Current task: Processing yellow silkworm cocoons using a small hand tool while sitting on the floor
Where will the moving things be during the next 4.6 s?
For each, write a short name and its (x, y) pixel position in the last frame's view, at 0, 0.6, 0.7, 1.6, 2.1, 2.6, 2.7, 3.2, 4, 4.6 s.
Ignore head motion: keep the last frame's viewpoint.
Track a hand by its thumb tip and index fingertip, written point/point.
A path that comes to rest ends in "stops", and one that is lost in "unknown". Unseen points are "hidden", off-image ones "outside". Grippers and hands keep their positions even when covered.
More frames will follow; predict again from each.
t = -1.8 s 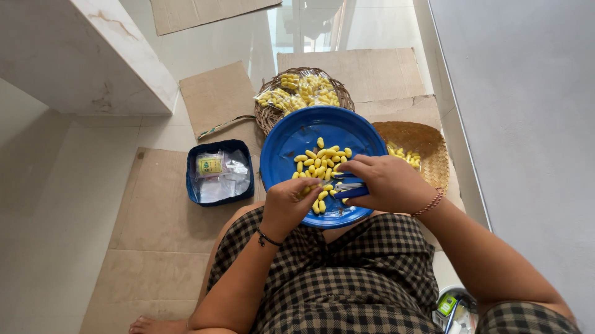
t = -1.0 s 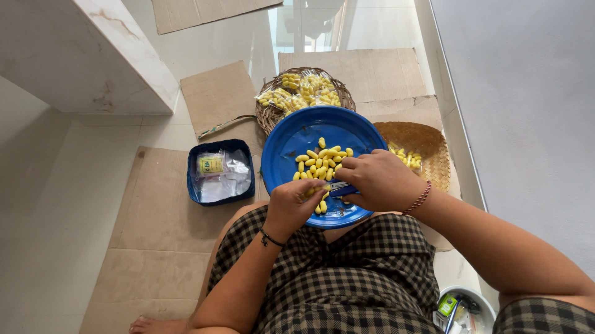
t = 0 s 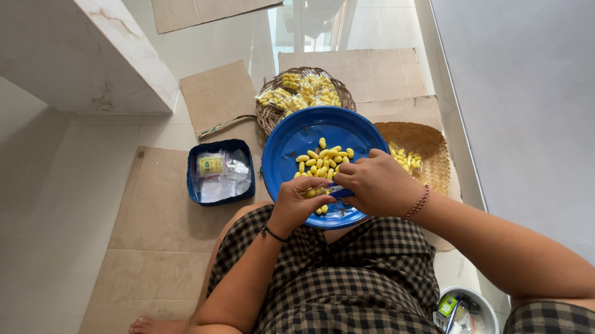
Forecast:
blue stapler: (341, 191) (343, 185) (346, 187) (343, 187) (341, 188) (341, 186) (344, 186) (357, 178) stops
left hand: (334, 198)/(330, 179) (327, 180)/(325, 172) (330, 181)/(329, 174) (332, 193)/(334, 172) (334, 197)/(331, 176) (330, 195)/(327, 172) (326, 189)/(325, 177) (318, 184)/(318, 179) (317, 179)/(315, 165) (329, 176)/(326, 172)
right hand: (345, 199)/(342, 185) (340, 195)/(339, 175) (345, 198)/(342, 175) (345, 199)/(341, 179) (341, 197)/(340, 182) (337, 199)/(336, 174) (338, 200)/(333, 177) (352, 185)/(342, 165) (365, 173)/(341, 163) (365, 161)/(349, 175)

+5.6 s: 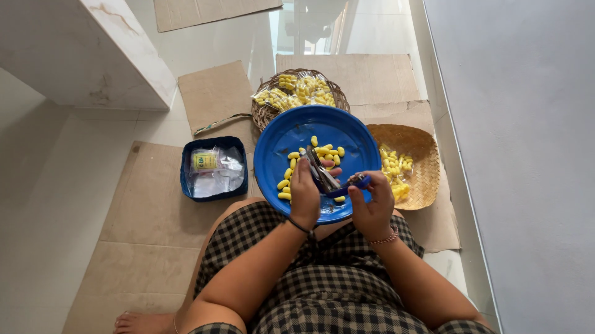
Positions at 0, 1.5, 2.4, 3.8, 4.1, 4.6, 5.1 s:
blue stapler: (330, 186) (370, 258) (460, 232) (403, 250) (383, 251) (387, 255) (385, 256)
left hand: (301, 160)/(321, 158) (354, 205)/(374, 221) (389, 234)/(391, 230) (405, 254)/(401, 250) (395, 237)/(392, 245) (393, 242)/(387, 257) (393, 243)/(388, 257)
right hand: (351, 186)/(357, 176) (367, 244)/(362, 238) (458, 236)/(458, 241) (418, 238)/(399, 237) (398, 237)/(384, 236) (477, 323)/(475, 321) (446, 313)/(447, 288)

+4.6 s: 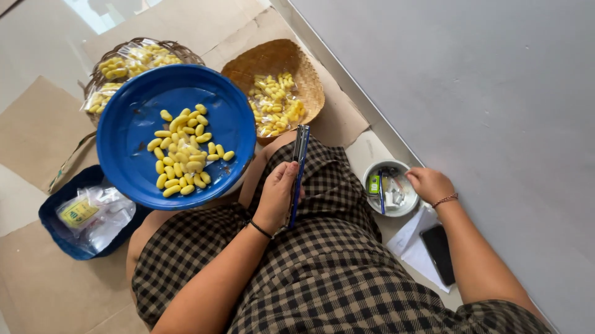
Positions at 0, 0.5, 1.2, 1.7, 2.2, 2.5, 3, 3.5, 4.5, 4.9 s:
blue stapler: (297, 176) (297, 178) (296, 175) (293, 177) (289, 178) (289, 177) (291, 178) (288, 177) (261, 177) (255, 175)
strip of metal staples: hidden hidden hidden hidden (378, 156) (382, 149) (377, 148) (358, 145) (294, 132) (256, 132)
left hand: (295, 161)/(300, 178) (295, 162)/(300, 177) (294, 160)/(299, 174) (290, 162)/(295, 177) (286, 161)/(291, 178) (288, 161)/(292, 178) (289, 162)/(293, 178) (288, 162)/(291, 174) (267, 166)/(264, 174) (263, 163)/(259, 172)
right hand: (407, 176)/(406, 175) (385, 185)/(376, 165) (394, 190)/(393, 189) (392, 191)/(390, 185) (385, 156)/(377, 149) (384, 154)/(376, 141) (378, 151)/(375, 139) (334, 162)/(329, 155) (300, 129)/(295, 127) (262, 126)/(262, 128)

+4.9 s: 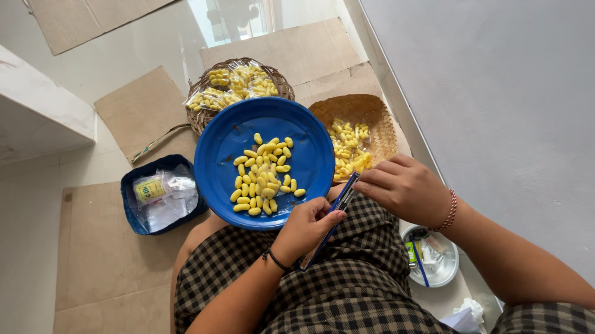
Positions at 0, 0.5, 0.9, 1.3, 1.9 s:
right hand: (362, 186)/(360, 187) (358, 191)/(357, 191) (356, 193)/(356, 194) (358, 193)/(354, 193) (370, 196)/(362, 185)

